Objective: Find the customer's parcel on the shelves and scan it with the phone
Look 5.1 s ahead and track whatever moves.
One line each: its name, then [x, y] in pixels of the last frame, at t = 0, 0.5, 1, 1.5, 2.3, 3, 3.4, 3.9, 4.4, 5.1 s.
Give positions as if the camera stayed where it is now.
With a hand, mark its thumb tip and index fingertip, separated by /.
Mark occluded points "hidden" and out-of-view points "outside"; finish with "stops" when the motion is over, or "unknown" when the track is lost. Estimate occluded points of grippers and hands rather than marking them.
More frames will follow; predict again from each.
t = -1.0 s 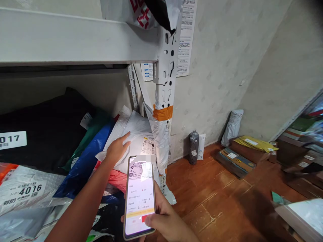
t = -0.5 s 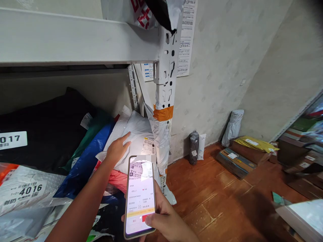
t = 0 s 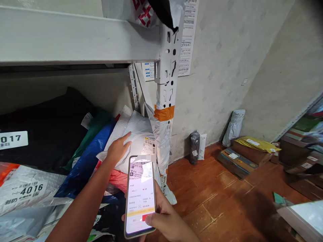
smartphone: [140, 196] [140, 196] [135, 193] [135, 193] [123, 214] [162, 227] [195, 235] [194, 234] [177, 233] [174, 213]
left hand: [130, 141]/[129, 132] [130, 141]/[129, 132] [130, 141]/[129, 132] [130, 141]/[130, 132] [130, 141]/[131, 132] [131, 140]/[131, 132] [134, 141]/[132, 132] [164, 227]/[162, 210] [146, 226]/[144, 210] [140, 172]/[139, 159]
right hand: [143, 227]/[143, 176] [143, 227]/[141, 178] outside/[131, 182] [145, 235]/[133, 180] outside/[125, 191] outside/[163, 197] outside/[190, 200] outside/[189, 202] outside/[172, 202] [181, 241]/[173, 188]

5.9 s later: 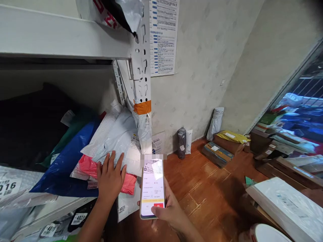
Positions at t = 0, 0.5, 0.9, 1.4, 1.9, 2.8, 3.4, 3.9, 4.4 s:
smartphone: [152, 188] [144, 195] [126, 185] [125, 167] [124, 168] [120, 181] [121, 187] [140, 201] [162, 224]
left hand: [124, 165]/[122, 154] [125, 162]/[121, 154] [117, 156]/[119, 144] [117, 155]/[116, 144] [117, 156]/[116, 144] [115, 156]/[116, 145] [114, 156]/[116, 145] [119, 165]/[120, 156] [147, 225]/[163, 210]
right hand: [151, 212]/[157, 172] [139, 224]/[145, 180] [123, 206]/[127, 172] [127, 169]/[135, 153] [126, 170]/[134, 155] [121, 206]/[123, 165] [121, 212]/[126, 170] [148, 232]/[140, 183] [169, 226]/[161, 201]

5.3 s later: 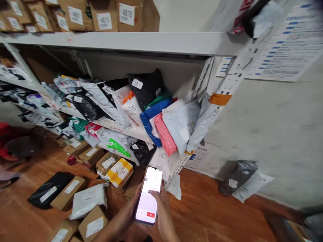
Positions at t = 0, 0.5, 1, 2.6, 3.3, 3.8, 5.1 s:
smartphone: [149, 196] [86, 205] [67, 214] [86, 208] [82, 205] [79, 203] hidden
left hand: [139, 187]/[149, 179] [59, 205]/[85, 187] outside outside outside outside unknown
right hand: [151, 191]/[152, 184] [90, 193]/[92, 190] [79, 190]/[66, 202] [80, 187]/[82, 192] [92, 181]/[80, 193] [87, 187]/[79, 195] unknown

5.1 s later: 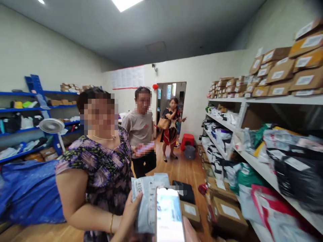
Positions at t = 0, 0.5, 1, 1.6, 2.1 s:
smartphone: hidden [170, 239] [171, 239] [171, 229] outside
pale blue-grey mailer bag labelled 4029: [149, 200] [153, 202] [154, 201] [149, 207] [160, 211]
left hand: [143, 191]/[141, 188] [149, 193]/[146, 189] [151, 192]/[148, 187] [144, 196]/[141, 191] [156, 200]/[157, 196]

